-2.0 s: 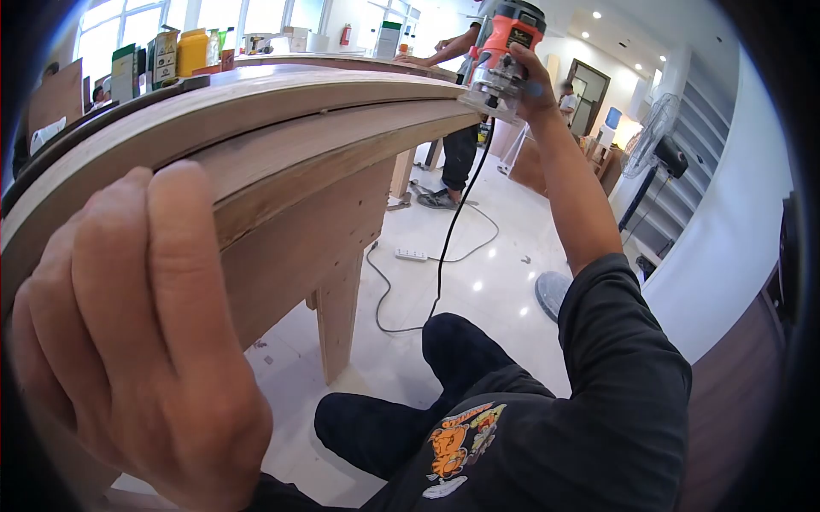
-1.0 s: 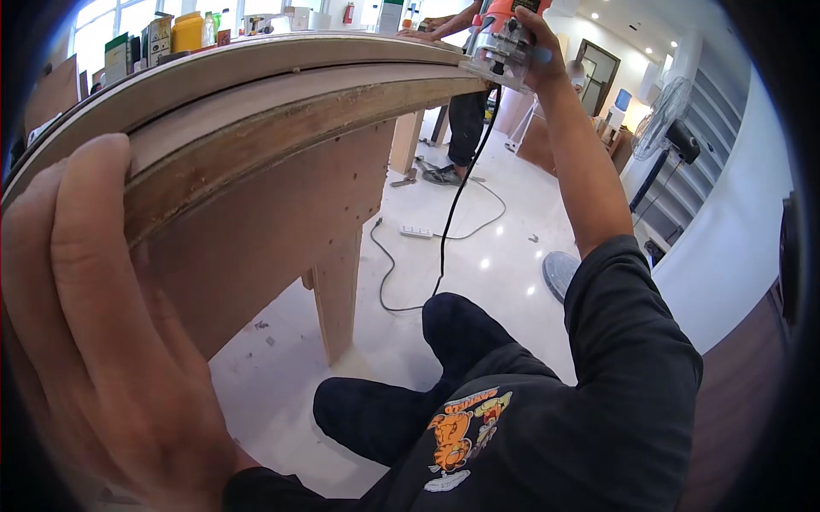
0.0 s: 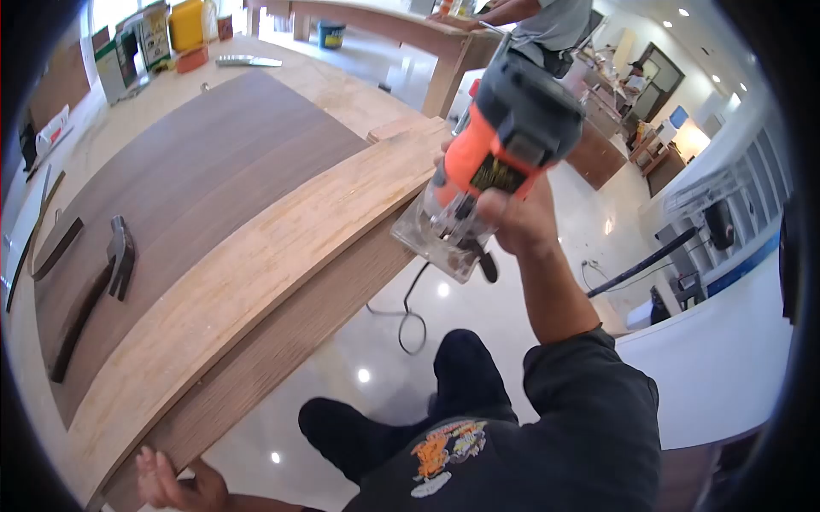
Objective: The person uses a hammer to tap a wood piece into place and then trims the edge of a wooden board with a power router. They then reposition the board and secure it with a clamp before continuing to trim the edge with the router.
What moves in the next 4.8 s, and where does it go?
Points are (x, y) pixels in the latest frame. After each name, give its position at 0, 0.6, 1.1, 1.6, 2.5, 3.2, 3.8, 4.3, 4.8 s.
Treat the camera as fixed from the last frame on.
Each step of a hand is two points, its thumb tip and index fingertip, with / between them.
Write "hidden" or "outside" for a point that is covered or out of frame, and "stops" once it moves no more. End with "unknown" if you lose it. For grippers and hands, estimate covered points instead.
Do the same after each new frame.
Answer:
orange and black corded trim router: (493, 160) (508, 161) (730, 166) (708, 122) (705, 82) (700, 25) (730, 74) hidden hidden
left hand: (171, 454)/(153, 453) (198, 478)/(155, 450) (749, 318)/(722, 160) (743, 212)/(715, 120) (740, 179)/(682, 69) (768, 171)/(656, 17) (770, 193)/(694, 98) unknown
right hand: (478, 202)/(463, 138) (501, 202)/(480, 143) (737, 197)/(693, 143) (715, 148)/(678, 103) (729, 120)/(679, 57) unknown

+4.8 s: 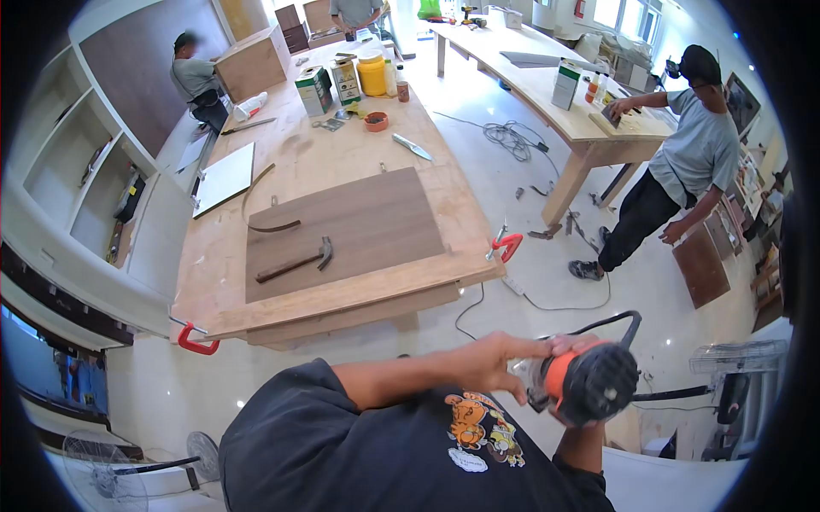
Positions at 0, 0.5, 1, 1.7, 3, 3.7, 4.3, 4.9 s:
orange and black corded trim router: (574, 380) (572, 357) (498, 339) (382, 250) (388, 300) (384, 309) (383, 317) (391, 318)
left hand: (519, 400)/(556, 350) (521, 400)/(549, 346) (445, 377)/(486, 314) (344, 298)/(386, 253) (348, 345)/(390, 262) (346, 350)/(388, 268) (354, 355)/(384, 273) (357, 353)/(391, 270)
right hand: (553, 408)/(577, 344) (553, 393)/(570, 332) (463, 374)/(489, 310) (348, 262)/(389, 232) (339, 328)/(389, 262) (332, 325)/(395, 266) (328, 327)/(383, 269) (338, 331)/(394, 273)

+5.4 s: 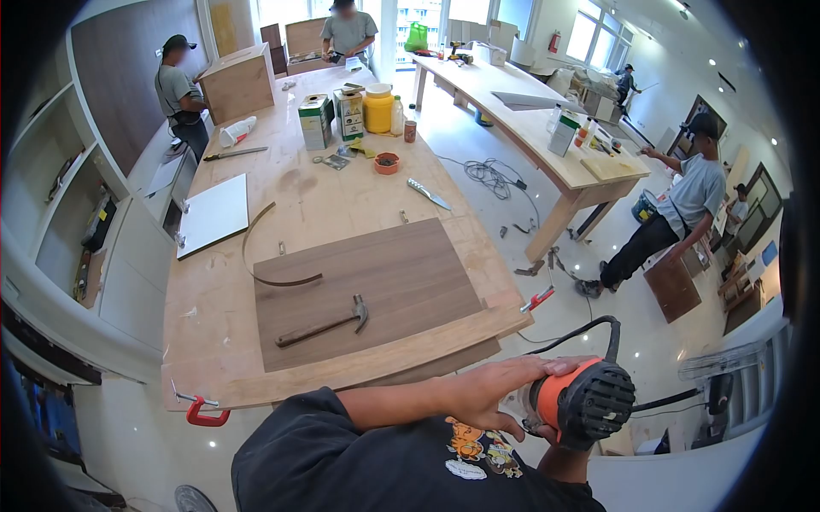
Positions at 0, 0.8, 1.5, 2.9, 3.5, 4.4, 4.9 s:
orange and black corded trim router: (573, 399) (595, 385) (583, 382) (588, 399) (603, 397) (616, 387) (619, 386)
claw hammer with wooden handle: (327, 325) (327, 325) (327, 325) (215, 300) (217, 310) stops
left hand: (515, 440)/(556, 365) (539, 426)/(572, 360) (545, 427)/(554, 371) (221, 319)/(216, 318) (247, 376)/(249, 379) (292, 419)/(278, 412) (284, 413)/(278, 408)
right hand: (531, 432)/(575, 370) (568, 415)/(600, 354) (568, 408)/(583, 352) (598, 404)/(605, 371) (617, 399)/(619, 370) (627, 390)/(627, 363) (627, 389)/(625, 366)

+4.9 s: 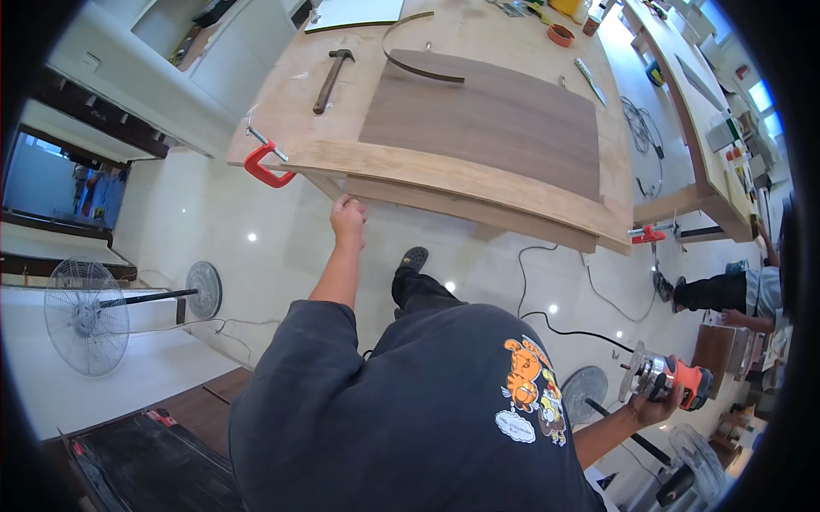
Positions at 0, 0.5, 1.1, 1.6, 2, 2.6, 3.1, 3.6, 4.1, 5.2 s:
orange and black corded trim router: (673, 380) (669, 371) (692, 284) (705, 254) (719, 284) (702, 298) (689, 311) (652, 363) (638, 396) (667, 337)
left hand: (355, 200)/(350, 194) (351, 190)/(350, 192) (349, 197)/(343, 197) (400, 248)/(387, 245) (473, 347)/(466, 344) (471, 353)/(465, 347) (577, 371)/(571, 354) (646, 369)/(643, 349) (633, 388)/(622, 362) (674, 328)/(663, 326)
right hand: (679, 389)/(686, 366) (676, 383)/(687, 357) (706, 299)/(703, 265) (722, 264)/(708, 226) (734, 288)/(721, 255) (709, 309)/(701, 268) (684, 339)/(681, 306) (675, 370)/(671, 356) (663, 387)/(658, 389) (730, 255)/(722, 242)

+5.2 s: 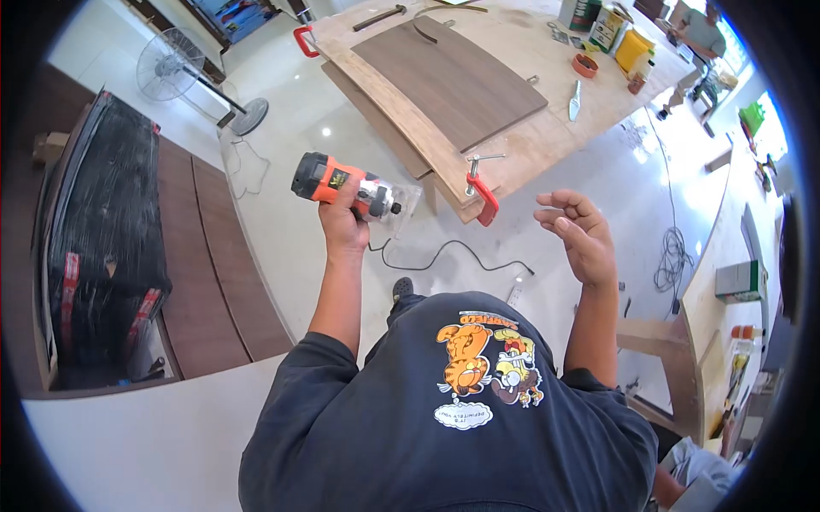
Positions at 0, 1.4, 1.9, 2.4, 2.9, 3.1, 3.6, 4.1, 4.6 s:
orange and black corded trim router: (348, 191) (377, 188) (339, 229) (353, 241) (361, 182) (370, 164) (389, 162) (403, 166) (419, 168)
left hand: (354, 178)/(348, 170) (407, 194)/(393, 177) (355, 258)/(355, 193) (380, 277)/(367, 220) (391, 208)/(379, 169) (395, 180)/(382, 159) (411, 171)/(400, 155) (426, 173)/(412, 156) (442, 177)/(428, 159)
right hand: (558, 221)/(550, 195) (349, 198)/(370, 134) (387, 178)/(389, 130) (476, 254)/(476, 248) (569, 114)/(573, 111) (519, 115)/(525, 108) (529, 378)/(530, 384) (524, 344)/(528, 345) (572, 367)/(571, 368)

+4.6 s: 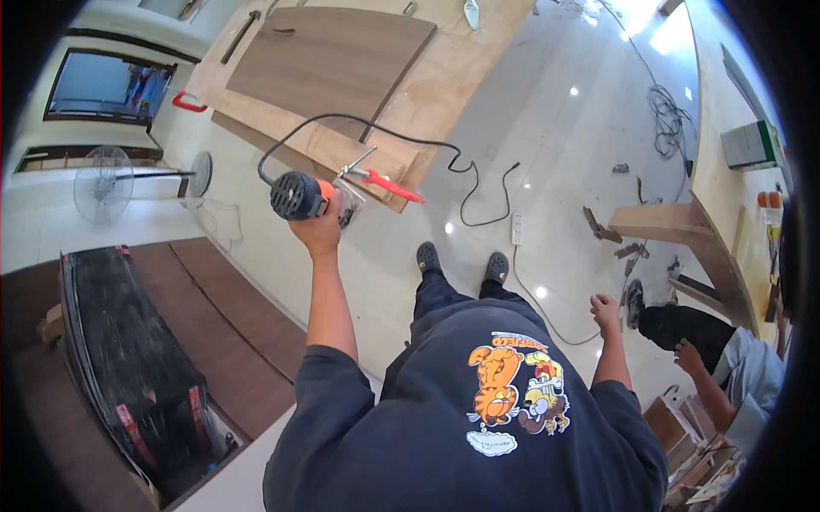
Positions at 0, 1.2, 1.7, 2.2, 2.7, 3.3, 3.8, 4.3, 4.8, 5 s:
left hand: (340, 192)/(316, 183) (333, 182)/(310, 178) (334, 182)/(307, 176) (335, 182)/(301, 178) (334, 183)/(300, 178) (316, 191)/(284, 191) (315, 194)/(287, 193) (320, 189)/(287, 185) (315, 190)/(279, 188) (323, 190)/(283, 185)
right hand: (590, 298)/(591, 298) (569, 270)/(573, 267) (566, 284)/(569, 283) (549, 291)/(551, 290) (542, 298)/(546, 299) (408, 212)/(421, 182) (391, 189)/(405, 189) (388, 191)/(404, 187) (378, 197)/(393, 193) (378, 198)/(392, 193)

